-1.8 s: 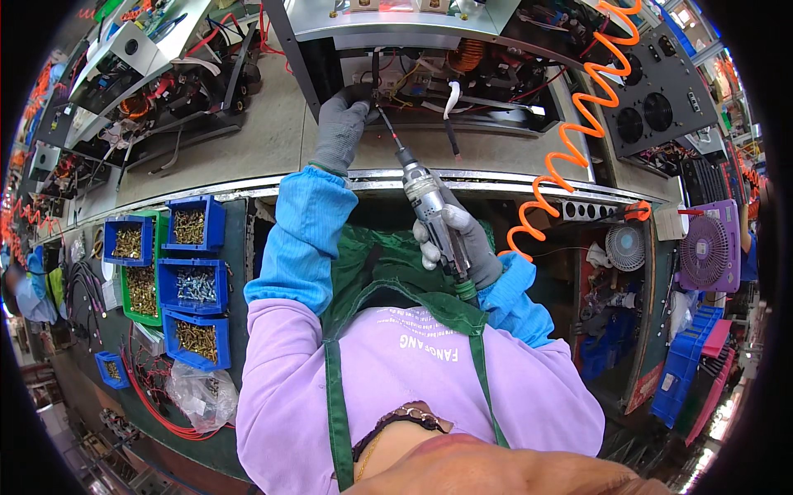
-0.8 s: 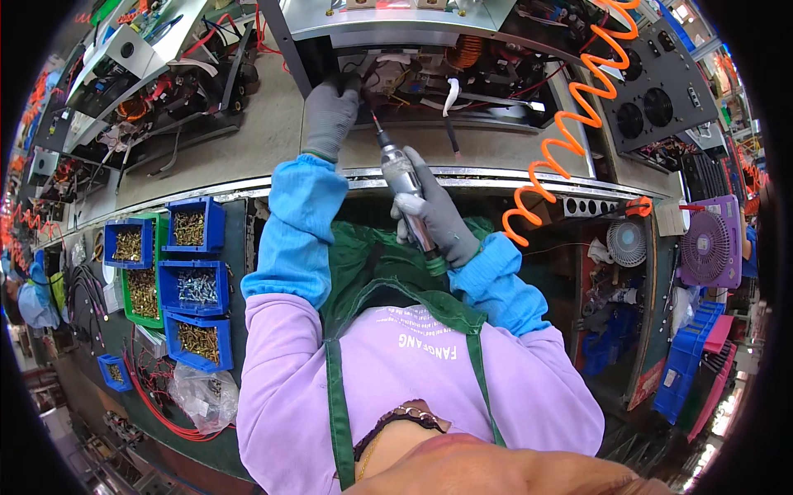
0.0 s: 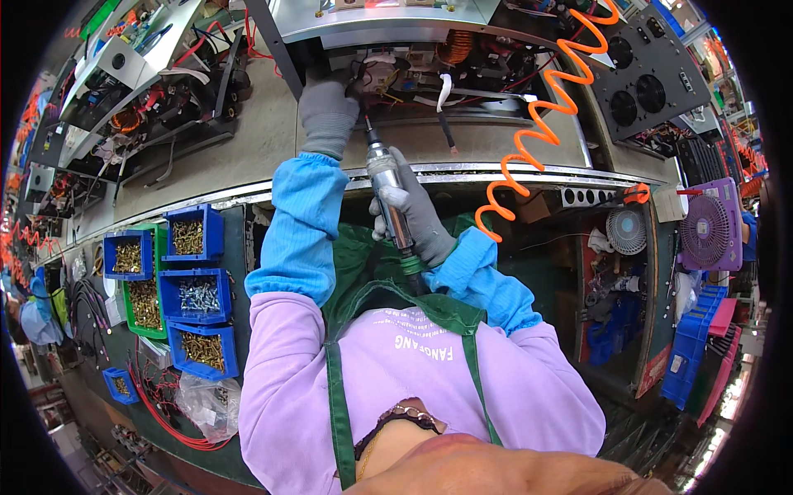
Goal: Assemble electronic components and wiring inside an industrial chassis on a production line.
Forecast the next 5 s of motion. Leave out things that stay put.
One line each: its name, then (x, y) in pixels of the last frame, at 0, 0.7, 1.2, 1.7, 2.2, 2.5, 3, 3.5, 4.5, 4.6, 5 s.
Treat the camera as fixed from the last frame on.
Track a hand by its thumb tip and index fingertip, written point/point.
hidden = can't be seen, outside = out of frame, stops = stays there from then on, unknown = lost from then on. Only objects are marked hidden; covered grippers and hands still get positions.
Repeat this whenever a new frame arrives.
silver pneumatic screwdriver: (388, 186) (377, 186) (377, 183) (382, 181) (432, 222) (438, 222) (436, 221) (440, 223) (504, 208) (498, 205) (490, 205)
orange coiled air hose: (545, 111) (531, 106) (527, 105) (535, 108) (575, 114) (575, 113) (574, 124) (579, 133) (592, 117) stops
black cable with white sleeve: (440, 108) (440, 108) (440, 108) (440, 108) (440, 108) (440, 108) (440, 108) (440, 108) (392, 56) (377, 51) (426, 104)
left hand: (358, 86)/(344, 75) (368, 78)/(359, 66) (366, 77)/(357, 68) (365, 78)/(357, 67) (373, 139)/(370, 127) (377, 133)/(379, 130) (368, 118)/(382, 130) (376, 116)/(382, 131) (378, 100)/(369, 88) (371, 79)/(362, 65) (376, 115)/(372, 109)
right hand: (383, 193)/(393, 153) (371, 196)/(387, 154) (367, 192)/(387, 152) (371, 190)/(391, 150) (432, 248)/(433, 197) (439, 256)/(440, 196) (441, 255)/(436, 192) (442, 262)/(443, 192) (515, 256)/(507, 180) (509, 251)/(501, 178) (502, 251)/(490, 177)

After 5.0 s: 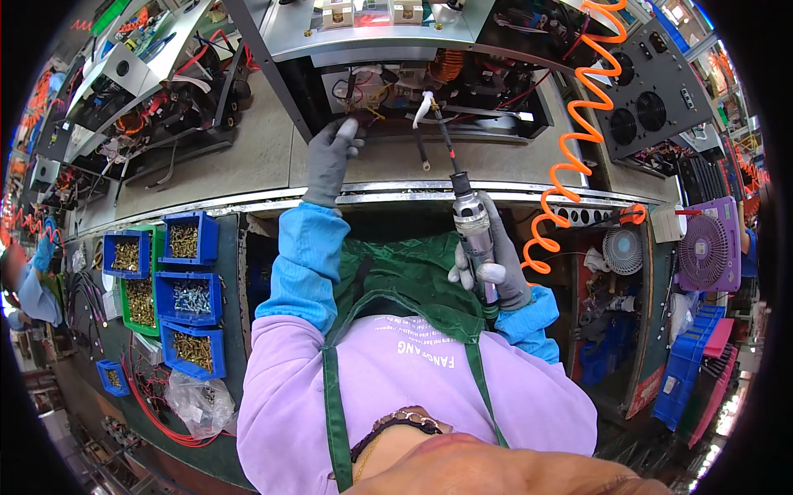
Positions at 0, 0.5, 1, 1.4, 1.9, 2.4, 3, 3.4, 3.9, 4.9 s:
silver pneumatic screwdriver: (473, 225) (480, 235) (495, 243) (479, 238) (426, 229) (421, 225) (414, 222) (409, 221) stops
orange coiled air hose: (580, 134) (581, 139) (582, 151) (580, 150) (566, 155) (563, 155) (561, 153) (558, 153) (555, 157) (543, 170)
yellow wire: (375, 99) (374, 106) (382, 126) (367, 112) (361, 107) (364, 113) (366, 115) (365, 114) (370, 116) (377, 114)
black cable with white sleeve: (416, 124) (416, 124) (416, 124) (378, 96) (377, 94) (376, 95) (375, 94) (376, 93) (382, 94) (391, 94)
left hand: (367, 132)/(365, 125) (379, 129)/(367, 124) (383, 154)/(379, 151) (376, 129)/(379, 124) (369, 121)/(368, 114) (363, 130)/(370, 127) (365, 145)/(362, 125) (365, 137)/(367, 131) (372, 142)/(379, 134) (364, 140)/(375, 113)
right hand: (481, 273)/(476, 197) (488, 287)/(482, 207) (501, 293)/(503, 214) (483, 283)/(484, 211) (427, 263)/(427, 202) (417, 249)/(422, 198) (410, 246)/(418, 196) (407, 243)/(414, 197) (407, 244)/(413, 198) (416, 228)/(408, 191)

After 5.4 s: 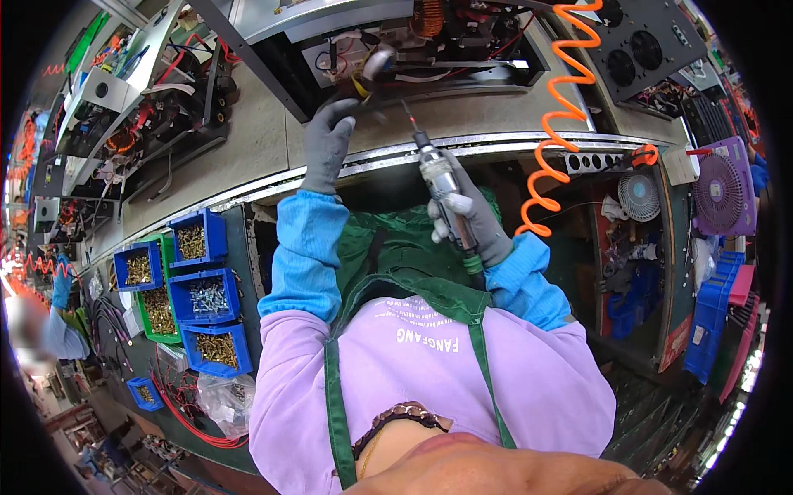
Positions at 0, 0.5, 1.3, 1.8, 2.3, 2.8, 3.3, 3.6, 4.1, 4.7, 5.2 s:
silver pneumatic screwdriver: (442, 184) (446, 203) (440, 206) (495, 206) (463, 204) (431, 188) (425, 188) (422, 186) (407, 157) (390, 159) (386, 161)
orange coiled air hose: (561, 111) (569, 106) (567, 105) (581, 109) (577, 101) (562, 105) (559, 106) (557, 104) (549, 93) (525, 90) (524, 88)
yellow wire: (358, 87) (358, 87) (358, 87) (359, 92) (347, 87) (353, 92) (354, 94) (350, 93) (339, 61) hidden hidden
black cable with white sleeve: (372, 68) (372, 68) (372, 68) (372, 68) (360, 58) (365, 57) (368, 54) (367, 54) (377, 40) (377, 43) (362, 30)
left hand: (350, 120)/(351, 105) (384, 120)/(382, 122) (367, 109)/(377, 105) (374, 114)/(379, 110) (364, 98)/(366, 94) (368, 106)/(370, 100) (361, 117)/(365, 98) (369, 108)/(364, 101) (353, 72)/(344, 61) (352, 72)/(340, 60) (362, 66)/(343, 54)
right hand: (449, 200)/(443, 157) (452, 231)/(448, 176) (454, 240)/(439, 182) (515, 249)/(496, 178) (472, 242)/(464, 180) (433, 218)/(432, 162) (425, 215)/(427, 162) (425, 212)/(423, 162) (405, 184)/(410, 131) (382, 173)/(393, 135) (377, 175)/(394, 132)

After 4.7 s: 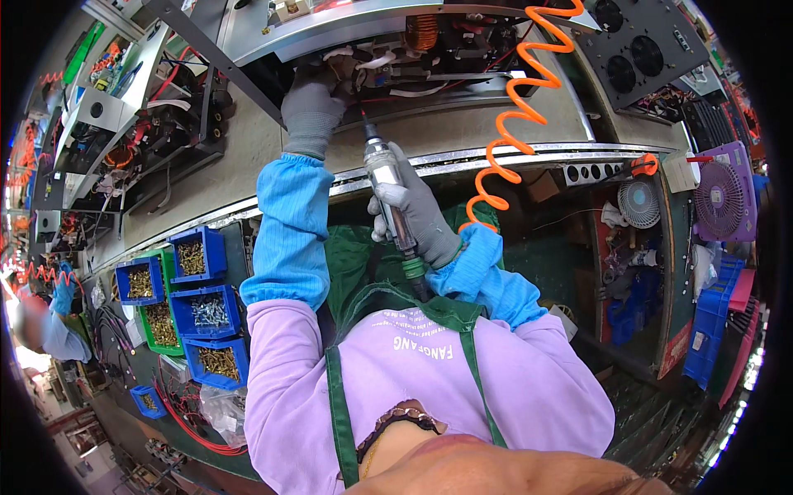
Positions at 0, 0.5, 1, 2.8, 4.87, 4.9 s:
silver pneumatic screwdriver: (385, 177) (382, 179) (402, 172) (621, 189) (615, 108) (615, 104)
orange coiled air hose: (523, 105) (522, 103) (540, 71) (626, 55) (630, 33) (628, 31)
black cable with white sleeve: (369, 63) (360, 49) hidden hidden hidden hidden
left hand: (348, 86)/(336, 74) (358, 80)/(339, 68) (363, 91)/(357, 89) (169, 186)/(173, 166) (559, 8)/(546, 3) (563, 8)/(548, 8)
right hand: (378, 193)/(389, 151) (372, 195)/(390, 149) (391, 184)/(393, 152) (614, 206)/(630, 161) (614, 149)/(608, 84) (614, 145)/(609, 82)

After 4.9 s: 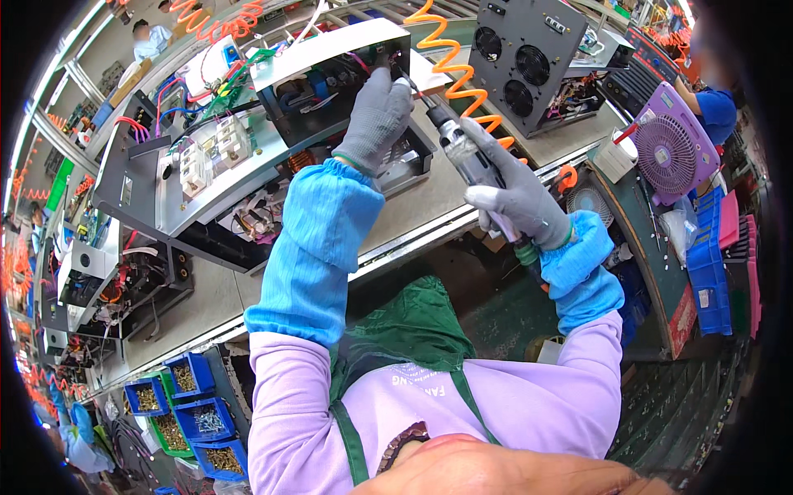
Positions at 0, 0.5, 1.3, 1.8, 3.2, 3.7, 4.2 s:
silver pneumatic screwdriver: (467, 157) (461, 145) (444, 132) (445, 189) (494, 211) (477, 180) (475, 157)
orange coiled air hose: (454, 72) (468, 79) (316, 103) (415, 97) (474, 99) (475, 90) (487, 85)
left hand: (403, 82)/(396, 87) (372, 142)/(381, 130) (348, 176)/(360, 169) (335, 135)/(353, 133) (357, 59)/(354, 62) (391, 90)/(378, 91) (395, 100)/(377, 106)
right hand: (473, 202)/(461, 135) (457, 173)/(447, 109) (457, 132)/(448, 90) (472, 222)/(461, 143) (501, 258)/(487, 175) (485, 218)/(470, 156) (477, 184)/(457, 129)

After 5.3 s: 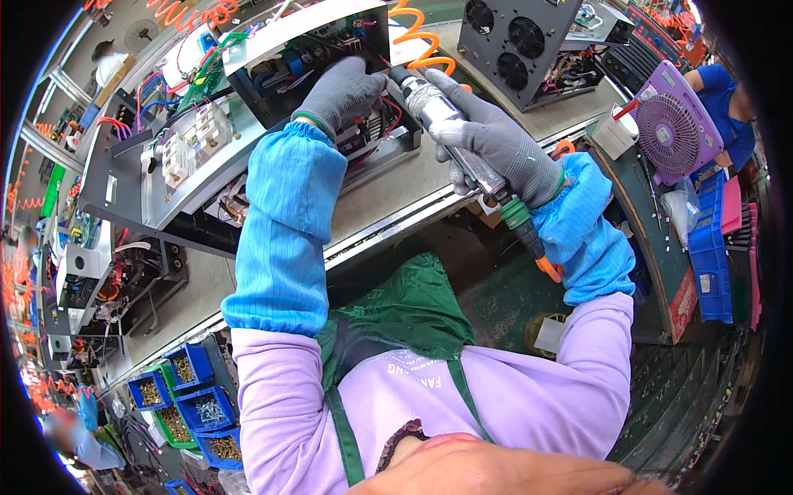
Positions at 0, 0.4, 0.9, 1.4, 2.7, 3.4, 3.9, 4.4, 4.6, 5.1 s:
silver pneumatic screwdriver: (444, 124) (456, 146) (506, 220) (501, 217) (501, 217) (501, 217) (501, 217) (501, 217) (501, 217) hidden
orange coiled air hose: (419, 40) (439, 77) (549, 75) (438, 63) stops
left hand: (385, 76)/(370, 92) (389, 104)/(372, 85) (355, 245)/(358, 230) (268, 188)/(268, 181) (249, 189)/(235, 183) (261, 183)/(246, 168) (288, 192)/(275, 196) (307, 172)/(296, 170) (323, 185)/(313, 190) (282, 251)/(288, 251)
right hand: (440, 135)/(428, 87) (473, 199)/(459, 116) (511, 205)/(514, 200) (425, 48)/(416, 54) (430, 49)/(433, 60) (432, 46)/(429, 58) (435, 44)/(432, 51) (432, 44)/(429, 55) (434, 46)/(428, 57) (371, 128)/(371, 143)

